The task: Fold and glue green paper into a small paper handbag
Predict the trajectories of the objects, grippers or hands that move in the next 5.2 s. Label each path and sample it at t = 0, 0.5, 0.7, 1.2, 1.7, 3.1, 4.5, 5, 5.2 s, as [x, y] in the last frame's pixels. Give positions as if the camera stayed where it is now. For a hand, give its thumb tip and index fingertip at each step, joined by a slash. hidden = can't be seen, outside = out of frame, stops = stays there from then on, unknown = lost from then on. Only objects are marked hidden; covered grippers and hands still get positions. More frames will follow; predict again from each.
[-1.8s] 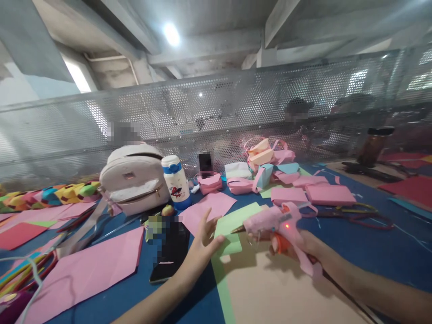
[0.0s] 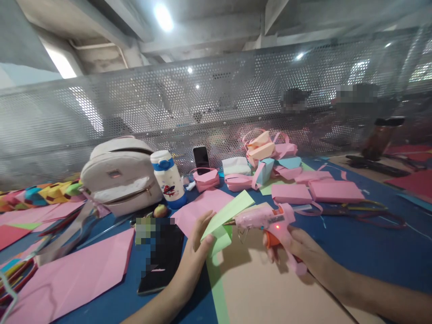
pink hot glue gun: [271, 219] [271, 220] [270, 223] [269, 222] [274, 217] [271, 215] [373, 227] [378, 231] [378, 231]
green folded paper bag: [225, 220] [224, 217] [223, 214] [226, 217] [223, 213] [222, 212] [213, 207] [216, 207] [225, 213]
left hand: [210, 231]/[213, 212] [209, 229]/[209, 211] [211, 228]/[206, 209] [221, 238]/[206, 208] [219, 233]/[205, 205] [215, 231]/[203, 207] [203, 221]/[201, 208] [203, 223]/[203, 210] [213, 231]/[210, 210]
right hand: [276, 232]/[264, 246] [278, 232]/[264, 248] [277, 235]/[264, 250] [272, 234]/[261, 246] [279, 231]/[264, 243] [274, 227]/[266, 246] [375, 243]/[371, 244] unknown

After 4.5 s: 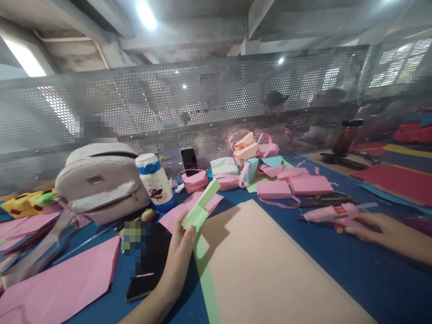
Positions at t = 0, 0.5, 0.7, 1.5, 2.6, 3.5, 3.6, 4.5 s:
green folded paper bag: [201, 208] [203, 208] [211, 213] [206, 240] [214, 254] [213, 237] [212, 236] [218, 242]
left hand: [190, 222]/[189, 210] [191, 224]/[191, 211] [200, 230]/[198, 211] [197, 235]/[197, 220] [225, 266]/[237, 270] unknown

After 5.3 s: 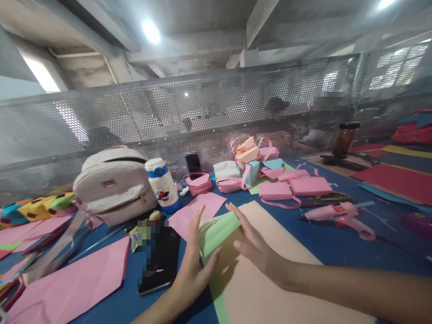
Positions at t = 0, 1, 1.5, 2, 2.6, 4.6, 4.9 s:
green folded paper bag: [219, 233] [221, 228] [228, 226] [229, 237] [228, 230] [238, 214] [230, 230]
left hand: [216, 244]/[202, 211] [216, 236]/[212, 213] [216, 240]/[216, 221] [233, 268]/[234, 238] [223, 247]/[231, 253] [222, 234]/[232, 222] [215, 218]/[214, 206]
right hand: [234, 241]/[232, 205] [240, 224]/[232, 208] [243, 218]/[237, 205] [241, 223]/[235, 210] [242, 227]/[234, 213] unknown

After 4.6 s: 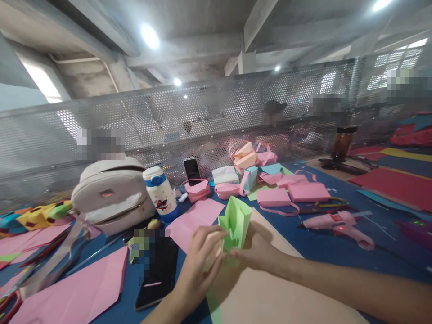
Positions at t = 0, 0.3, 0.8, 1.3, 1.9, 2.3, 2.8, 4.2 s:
green folded paper bag: [235, 227] [227, 244] [227, 255] [235, 277] [235, 275] [234, 270] [228, 257] [225, 240]
left hand: [219, 248]/[228, 235] [212, 231]/[212, 217] [226, 249]/[224, 241] [228, 275]/[233, 242] [226, 272]/[234, 239] [224, 276]/[232, 241] unknown

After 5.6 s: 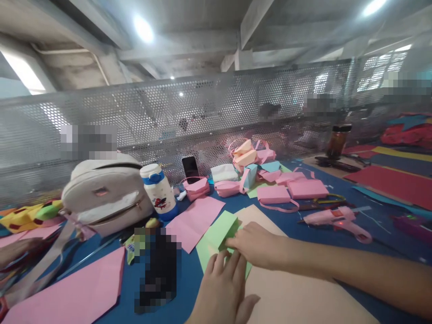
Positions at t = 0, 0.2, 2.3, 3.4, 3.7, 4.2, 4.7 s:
right hand: [246, 249]/[232, 251] [251, 249]/[233, 248] [252, 237]/[237, 233] [246, 236]/[239, 239] [248, 243]/[236, 244] [251, 242]/[232, 245] [244, 238]/[238, 237]

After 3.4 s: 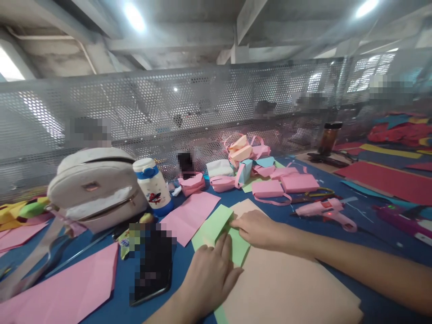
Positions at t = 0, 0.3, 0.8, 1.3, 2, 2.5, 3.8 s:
left hand: [237, 265]/[232, 242] [238, 266]/[232, 241] [236, 268]/[233, 247] [235, 271]/[232, 250] [230, 271]/[234, 253] [231, 270]/[234, 254] [236, 271]/[233, 245]
right hand: [241, 228]/[234, 231] [243, 234]/[230, 236] [245, 233]/[226, 237] [238, 230]/[232, 230] [234, 243]/[220, 244] [243, 241]/[227, 239] [236, 224]/[234, 227]

